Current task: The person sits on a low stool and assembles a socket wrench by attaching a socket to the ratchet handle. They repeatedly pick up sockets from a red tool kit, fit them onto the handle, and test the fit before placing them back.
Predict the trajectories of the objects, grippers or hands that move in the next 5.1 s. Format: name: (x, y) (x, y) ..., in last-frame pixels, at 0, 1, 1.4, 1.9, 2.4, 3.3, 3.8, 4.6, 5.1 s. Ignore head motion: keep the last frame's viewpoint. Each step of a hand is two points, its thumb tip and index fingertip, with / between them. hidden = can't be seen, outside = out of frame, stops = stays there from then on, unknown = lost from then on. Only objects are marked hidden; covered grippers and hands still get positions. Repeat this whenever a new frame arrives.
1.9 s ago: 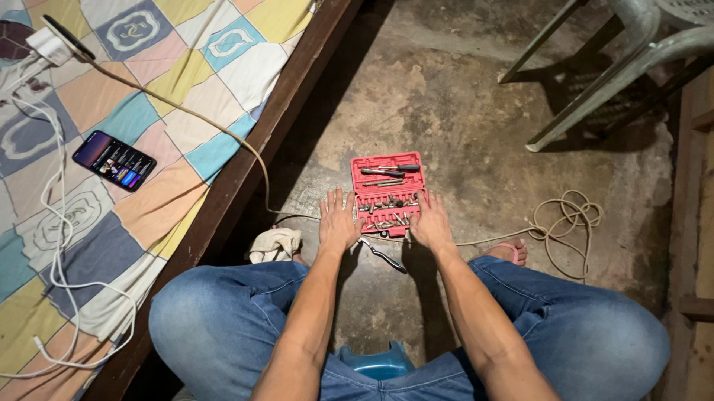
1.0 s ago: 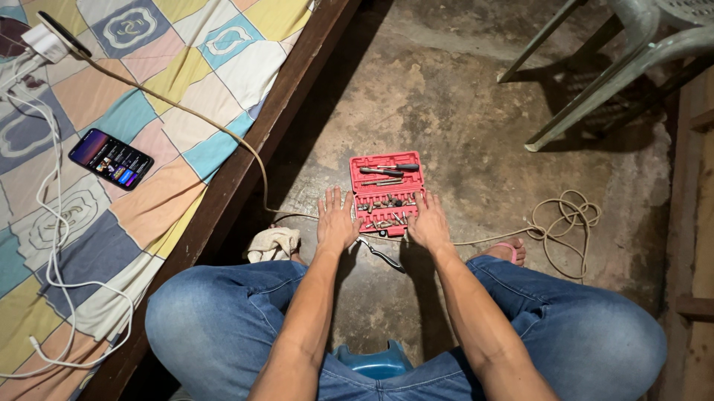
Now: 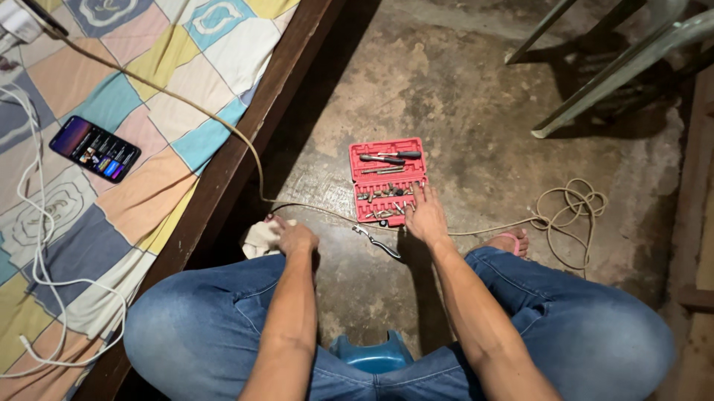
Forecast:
off-white cloth rag: (263, 236) (460, 196) (473, 209) stops
curved chrome ratchet with black grip: (376, 242) (376, 242) (376, 242) (376, 242) (369, 247) (406, 235) (420, 229) (468, 225) (391, 164)
small chrome socket: hidden hidden hidden hidden hidden hidden hidden (389, 202) (363, 158)
left hand: (306, 233)/(297, 229) (355, 212)/(355, 216) (361, 256)/(361, 229) (364, 227)/(361, 222) (364, 214)/(365, 209) (365, 218)/(365, 214) (392, 230)/(398, 220) (393, 202)/(390, 199) (356, 163)/(361, 158)
right hand: (406, 206)/(416, 180) (463, 208)/(496, 193) (407, 233)/(424, 208) (399, 239)/(400, 234) (380, 270)/(380, 259) (410, 253)/(412, 251) (420, 244)/(423, 250) (463, 242)/(482, 238) (396, 177)/(388, 176)

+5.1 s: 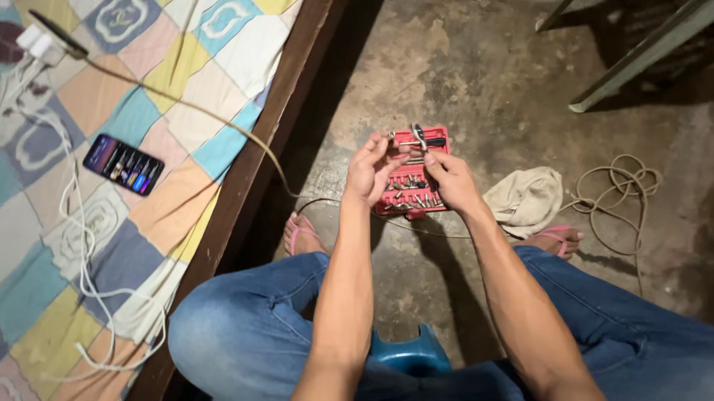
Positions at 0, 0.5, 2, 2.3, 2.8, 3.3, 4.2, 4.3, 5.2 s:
curved chrome ratchet with black grip: (427, 153) (420, 145) (410, 142) (422, 142) (421, 139) (419, 135) (424, 134) (425, 132) (411, 138)
small chrome socket: (390, 136) (375, 131) (382, 119) (405, 108) (397, 118) (390, 114) (395, 117) (398, 116) (389, 115)
left hand: (383, 142)/(389, 137) (361, 128)/(373, 126) (370, 112)/(382, 122) (395, 114)/(398, 105) (393, 115)/(398, 105) (388, 118)/(390, 98) (398, 125)/(398, 107) (400, 127)/(400, 109) (384, 118)/(388, 111)
right hand: (428, 156)/(418, 155) (417, 153)/(412, 150) (413, 148)/(410, 144) (427, 143)/(411, 153) (425, 138)/(424, 133) (416, 141)/(416, 136) (423, 137)/(421, 136) (426, 134)/(425, 133) (411, 142)/(411, 135)

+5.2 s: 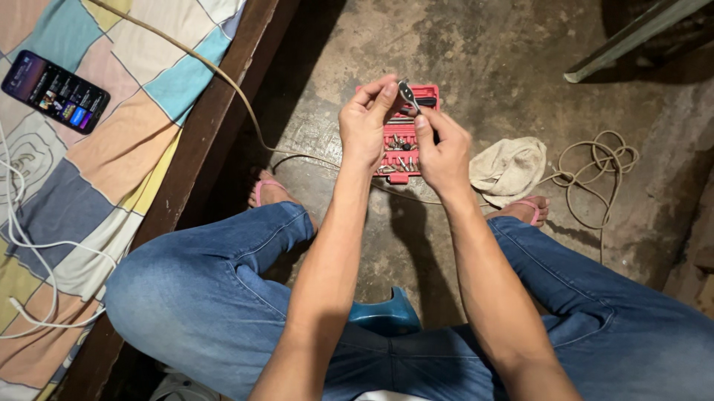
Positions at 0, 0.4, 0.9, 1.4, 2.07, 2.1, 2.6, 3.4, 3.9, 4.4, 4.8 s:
curved chrome ratchet with black grip: (419, 113) (419, 114) (419, 112) (411, 113) (411, 112) (412, 112) (409, 113) (415, 112) (410, 112) (423, 107) (407, 120)
small chrome socket: (396, 86) (394, 83) (404, 87) (393, 88) (395, 87) (395, 87) (391, 88) (397, 86) (394, 83) (413, 97) (383, 86)
left hand: (390, 88)/(394, 80) (382, 86)/(393, 77) (394, 92)/(402, 78) (384, 88)/(388, 81) (383, 87)/(389, 83) (383, 87)/(390, 83) (379, 86)/(389, 87) (388, 92)/(391, 79) (395, 95)/(392, 75) (411, 104)/(410, 91) (385, 94)/(387, 75)
right hand: (420, 117)/(419, 109) (421, 119)/(417, 111) (420, 119)/(403, 124) (413, 121)/(399, 135) (414, 119)/(399, 131) (414, 119)/(400, 132) (411, 120)/(400, 132) (415, 118)/(403, 130) (411, 120)/(404, 129) (423, 114)/(411, 121) (411, 127)/(402, 136)

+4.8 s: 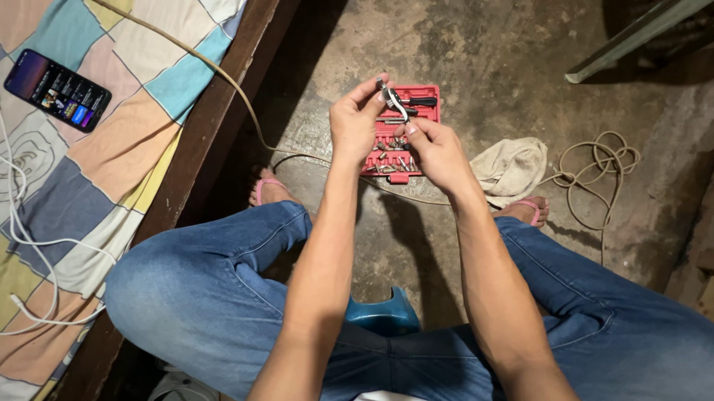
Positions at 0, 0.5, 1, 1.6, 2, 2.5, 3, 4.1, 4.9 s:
curved chrome ratchet with black grip: (405, 119) (414, 113) (414, 112) (420, 109) (436, 108) (424, 113) stops
small chrome socket: (382, 86) (392, 88) (397, 92) (400, 93) (398, 95) (393, 86) (397, 89) (392, 92) (386, 89)
left hand: (384, 93)/(385, 75) (391, 98)/(397, 81) (399, 105)/(397, 77) (403, 107)/(397, 79) (397, 102)/(397, 88) (390, 96)/(392, 82) (395, 98)/(401, 83) (398, 99)/(395, 86) (395, 95)/(390, 82)
right hand: (409, 126)/(400, 135) (416, 120)/(409, 125) (414, 120)/(402, 128) (420, 115)/(410, 121) (435, 112)/(433, 106) (424, 118)/(422, 112) stops

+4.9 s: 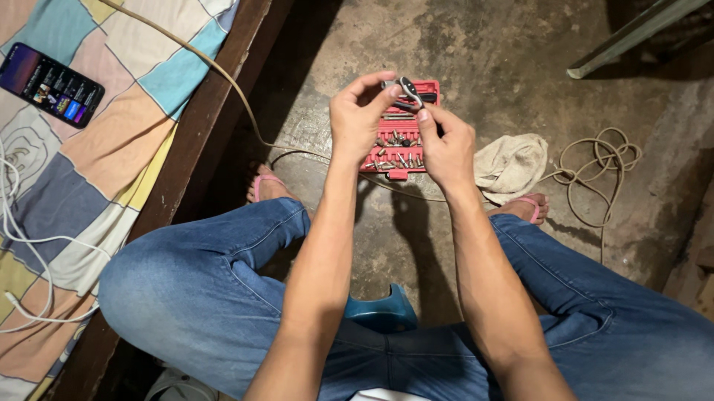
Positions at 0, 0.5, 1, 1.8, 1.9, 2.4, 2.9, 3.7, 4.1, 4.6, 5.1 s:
curved chrome ratchet with black grip: (422, 107) (419, 110) (421, 111) (428, 107) (429, 107) (417, 113) (430, 115) (443, 117) stops
small chrome socket: (388, 85) (391, 90) (394, 94) (385, 92) (387, 92) (394, 85) (417, 103) (419, 109) (420, 110) (418, 110) (412, 109)
left hand: (397, 91)/(392, 77) (390, 97)/(393, 74) (392, 98)/(395, 79) (385, 96)/(379, 90) (386, 96)/(380, 88) (394, 91)/(396, 91) (415, 109)/(411, 106) (415, 114)/(417, 102) (416, 115)/(420, 102) (411, 113)/(414, 104) (403, 110)/(411, 100)
right hand: (423, 112)/(422, 105) (421, 114)/(420, 106) (425, 115)/(423, 113) (429, 113)/(428, 112) (431, 112)/(432, 108) (420, 121)/(414, 123) (424, 116)/(419, 117) (431, 113)/(431, 109) (430, 114)/(429, 107) (431, 117)/(429, 98) (434, 113)/(427, 97)

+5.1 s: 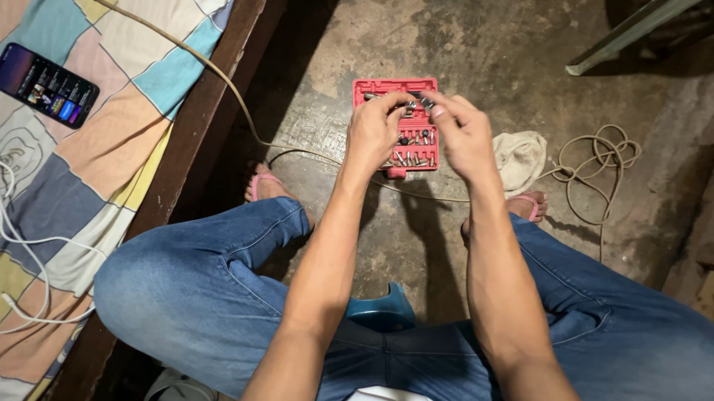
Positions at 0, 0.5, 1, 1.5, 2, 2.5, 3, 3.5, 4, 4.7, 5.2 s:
curved chrome ratchet with black grip: (437, 111) (463, 124) (443, 112) (454, 155) (479, 163) (473, 154) (464, 175) (435, 192) stops
small chrome socket: (411, 107) (411, 107) (413, 106) hidden hidden hidden (471, 137) stops
left hand: (402, 108)/(409, 98) (400, 109)/(407, 101) (415, 118)/(420, 100) (426, 130)/(428, 140) (441, 137)/(439, 153) (408, 166)/(409, 180) (388, 177)/(386, 176) (383, 183)/(377, 166) (392, 185)/(381, 165) (378, 182)/(376, 173) (394, 185)/(393, 176)
right hand: (433, 111)/(426, 95) (441, 101)/(442, 92) (436, 111)/(436, 105) (431, 149)/(434, 136) (462, 155)/(464, 153) (466, 149)/(470, 143) (454, 171)/(455, 166) (426, 193)/(430, 185) (425, 189)/(426, 184) (426, 194)/(428, 183) (431, 194)/(433, 186)

